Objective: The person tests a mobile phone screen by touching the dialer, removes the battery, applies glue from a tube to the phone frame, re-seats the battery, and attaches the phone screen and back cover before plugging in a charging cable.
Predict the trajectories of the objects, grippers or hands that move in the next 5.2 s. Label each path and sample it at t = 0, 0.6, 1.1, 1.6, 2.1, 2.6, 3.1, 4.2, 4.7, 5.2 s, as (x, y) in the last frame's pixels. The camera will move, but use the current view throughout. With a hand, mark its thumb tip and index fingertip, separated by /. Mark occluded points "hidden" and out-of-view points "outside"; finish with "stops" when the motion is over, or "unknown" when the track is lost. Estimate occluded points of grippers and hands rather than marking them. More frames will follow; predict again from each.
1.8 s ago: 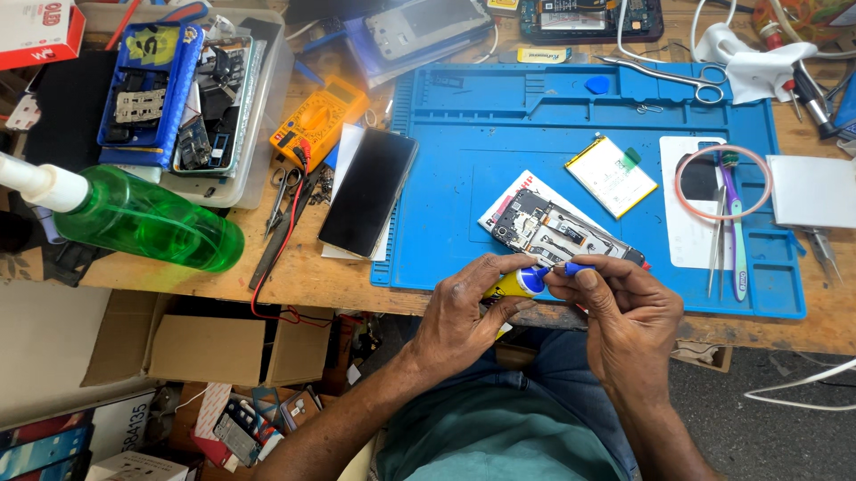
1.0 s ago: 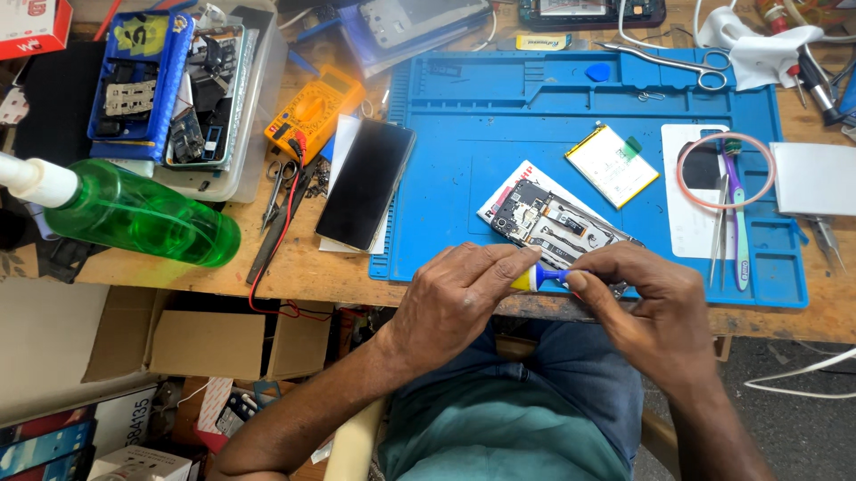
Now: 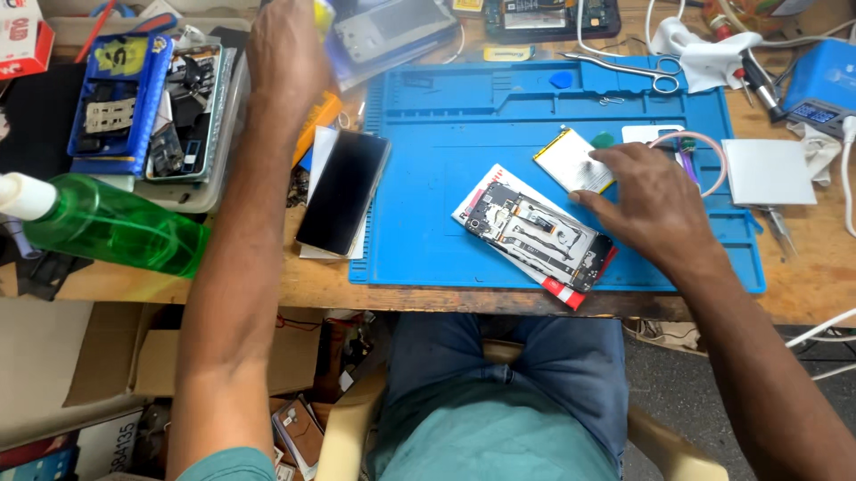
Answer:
yellow glue tube with blue cap: (322, 16) (316, 73) stops
white phone battery with yellow edges: (574, 164) (587, 195) (540, 234) (522, 220) (521, 228) (508, 233) (501, 224) (491, 213) (496, 218) (488, 221)
opened smartphone body: (539, 238) (527, 225) (519, 224) (522, 221) (520, 227) (510, 231) (510, 224) (505, 217) (508, 221) (499, 222)
left hand: (306, 35)/(307, 13) (485, 245)/(497, 193) (492, 247)/(498, 207) (503, 268)/(516, 210) (519, 295)/(529, 231) (520, 294)/(528, 230) (520, 293)/(527, 228) (519, 290)/(526, 230) (519, 290)/(526, 230) (520, 284)/(515, 219)
right hand: (581, 198)/(602, 152) (623, 194)/(614, 172) (580, 228)/(574, 210) (559, 267)/(562, 226) (561, 266)/(560, 223) (554, 207)/(532, 194) (559, 214)/(535, 199) (558, 207)/(529, 193) (560, 213)/(527, 201) (560, 210)/(533, 193)

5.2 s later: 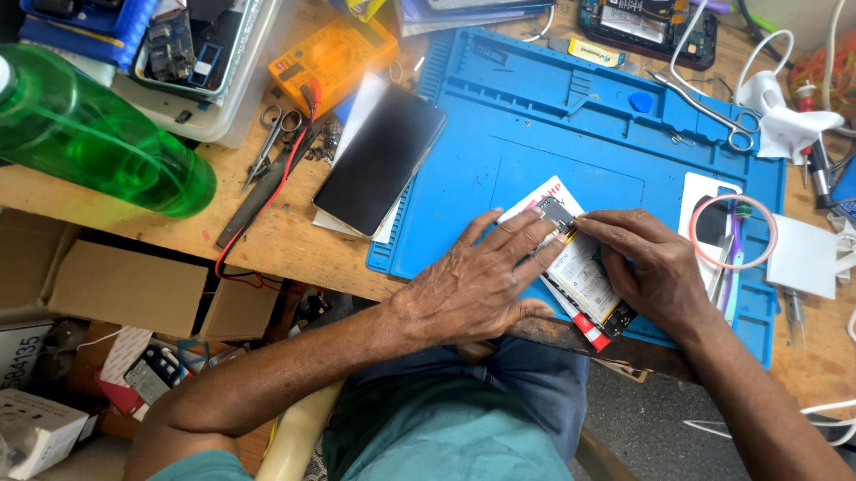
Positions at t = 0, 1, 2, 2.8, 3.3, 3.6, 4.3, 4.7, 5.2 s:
white phone battery with yellow edges: (583, 275) (574, 274) (576, 274) (586, 285) (581, 281) (585, 281) (581, 271) (586, 269) (585, 257)
left hand: (547, 317)/(557, 244) (541, 301)/(547, 229) (540, 302)/(548, 231) (544, 297)/(563, 238) (539, 267)/(578, 215) (546, 307)/(582, 244) (561, 292)/(602, 231) (524, 249)/(537, 183) (532, 259)/(541, 186)
right hand: (601, 243)/(582, 219) (601, 252)/(579, 226) (593, 260)/(576, 225) (614, 303)/(614, 261) (568, 357)/(615, 290) (555, 366)/(598, 293) (561, 323)/(586, 276) (594, 320)/(610, 269) (609, 302)/(609, 261)

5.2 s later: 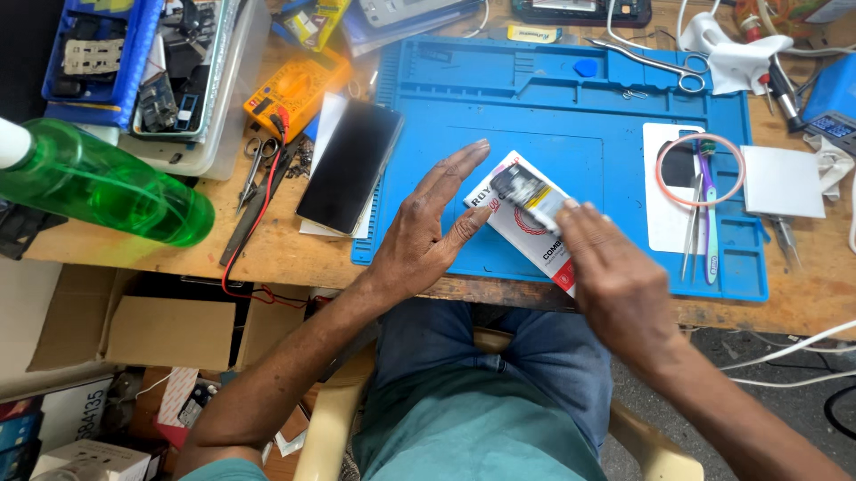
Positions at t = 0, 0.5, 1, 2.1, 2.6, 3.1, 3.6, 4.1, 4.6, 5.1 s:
white phone battery with yellow edges: (546, 208) (554, 228) (557, 233) (550, 233) stops
opened smartphone body: (543, 207) (547, 222) (552, 228) (543, 229) stops
phone screen panel with silver backing: (412, 9) (412, 9) (412, 9) (412, 9) (412, 9) (412, 9) outside outside outside (502, 59)
left hand: (492, 215)/(487, 150) (519, 269)/(540, 195) (539, 273)/(559, 205) (486, 190)/(498, 129) (464, 241)/(472, 190) (383, 80)/(384, 36) (392, 34)/outside (393, 31)/outside (402, 20)/outside (471, 108)/(471, 27)
right hand: (583, 248)/(569, 207) (571, 268)/(592, 203) (548, 296)/(566, 230) (579, 287)/(596, 235) (662, 263)/(694, 226) (654, 246)/(683, 214) (649, 244)/(674, 216) stops

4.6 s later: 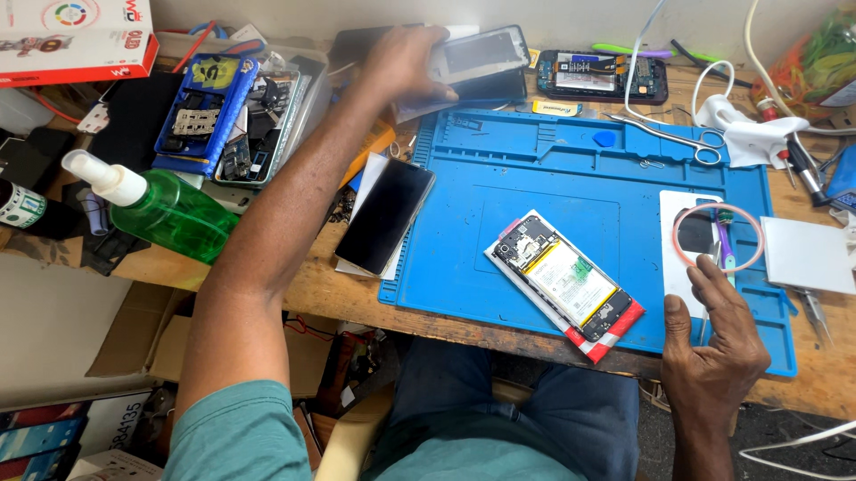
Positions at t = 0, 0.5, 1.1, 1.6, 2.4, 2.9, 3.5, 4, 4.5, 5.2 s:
white phone battery with yellow edges: (570, 282) (570, 282) (570, 282) (570, 282) (570, 282) (570, 285) (563, 267) (528, 250) (534, 265) (544, 271)
opened smartphone body: (563, 278) (563, 278) (563, 278) (563, 278) (563, 278) (564, 280) (555, 260) (524, 242) (529, 253) (541, 261)
phone screen panel with silver backing: (471, 56) (529, 134) (537, 164) stops
blue phone back cover with black inside: (479, 88) (479, 88) (481, 83) (623, 259) (662, 264) (678, 346) (651, 325) (719, 284) (692, 261) (665, 253)
left hand: (449, 98)/(442, 34) (505, 170)/(507, 105) (457, 89)/(466, 91) (559, 250)/(566, 248) (552, 220)/(558, 190) (508, 251)/(513, 212) (535, 247)/(541, 238) (464, 220)/(536, 203) (473, 224)/(539, 207) (466, 225)/(545, 205)
right hand: (669, 296)/(690, 276) (670, 300)/(691, 278) (674, 297)/(696, 273) (712, 306)/(684, 269) (683, 297)/(674, 266) (698, 362)/(657, 324) (684, 344)/(645, 310) (774, 334)/(714, 276) (706, 315)/(715, 259) (670, 308)/(682, 251)

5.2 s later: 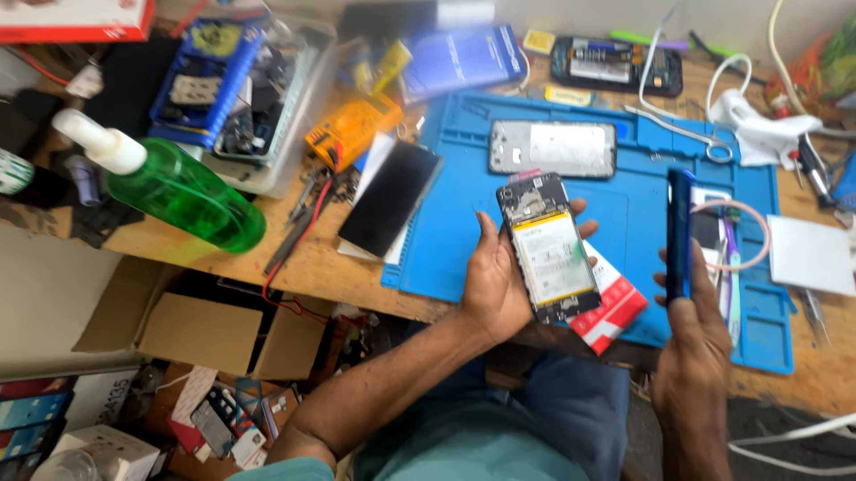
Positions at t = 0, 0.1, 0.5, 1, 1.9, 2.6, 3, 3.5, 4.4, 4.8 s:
opened smartphone body: (550, 249) (547, 245) (529, 262) (518, 265) (577, 234) (588, 203) (609, 235) (598, 240) (565, 269) (563, 264)
blue phone back cover with black inside: (679, 240) (644, 224) (555, 245) (551, 251) (577, 234) (587, 201) (606, 229) (604, 216) (565, 251) (563, 251)
left hand: (475, 211)/(555, 195) (475, 207)/(552, 189) (505, 221)/(555, 211) (488, 215)/(535, 184) (554, 191)/(579, 184) (562, 214)/(575, 209) (563, 220)/(559, 241) (592, 230)/(598, 200) (546, 254)/(557, 235) (544, 259)/(556, 236)
right hand: (674, 300)/(686, 246) (647, 287)/(661, 233) (539, 291)/(556, 239) (532, 301)/(548, 248) (620, 193)/(620, 185) (605, 230)/(615, 199) (617, 257)/(632, 225) (620, 241)/(631, 212) (573, 270)/(579, 246) (581, 279)/(586, 245)

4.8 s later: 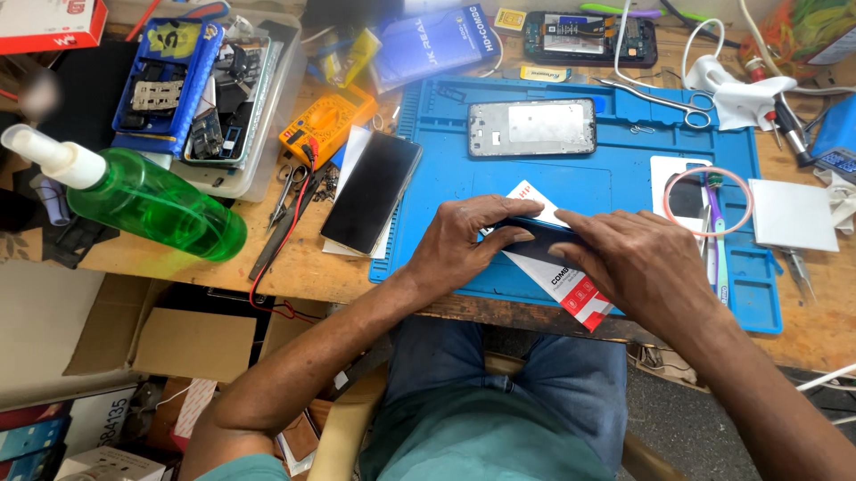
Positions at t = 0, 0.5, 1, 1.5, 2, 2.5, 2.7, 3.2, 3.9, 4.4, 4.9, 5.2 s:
opened smartphone body: (543, 242) (561, 248) (600, 204) (578, 234) (557, 237) (566, 243) (567, 240) (594, 247) (601, 241) (614, 242) (596, 239) (591, 237)
blue phone back cover with black inside: (544, 227) (565, 235) (603, 179) (599, 206) (557, 227) (571, 228) (578, 226) (603, 234) (612, 217) (638, 226) (602, 229) (597, 223)
left hand: (525, 237)/(535, 213) (521, 241)/(530, 220) (561, 210)/(568, 188) (571, 212)/(583, 192) (535, 235)/(541, 214) (553, 237)/(560, 217) (563, 229)/(568, 218) (571, 238)/(594, 226) (586, 223)/(602, 196) (601, 226)/(628, 199) (558, 229)/(574, 212) (557, 221)/(568, 199)
right hand: (565, 255)/(566, 220) (606, 267)/(606, 233) (629, 229)/(652, 191) (600, 226)/(607, 190) (575, 255)/(579, 227) (581, 251)/(582, 215) (586, 249)/(586, 217) (607, 255)/(608, 223) (636, 240)/(645, 212) (637, 240)/(651, 207) (608, 243)/(610, 222) (623, 238)/(621, 220)

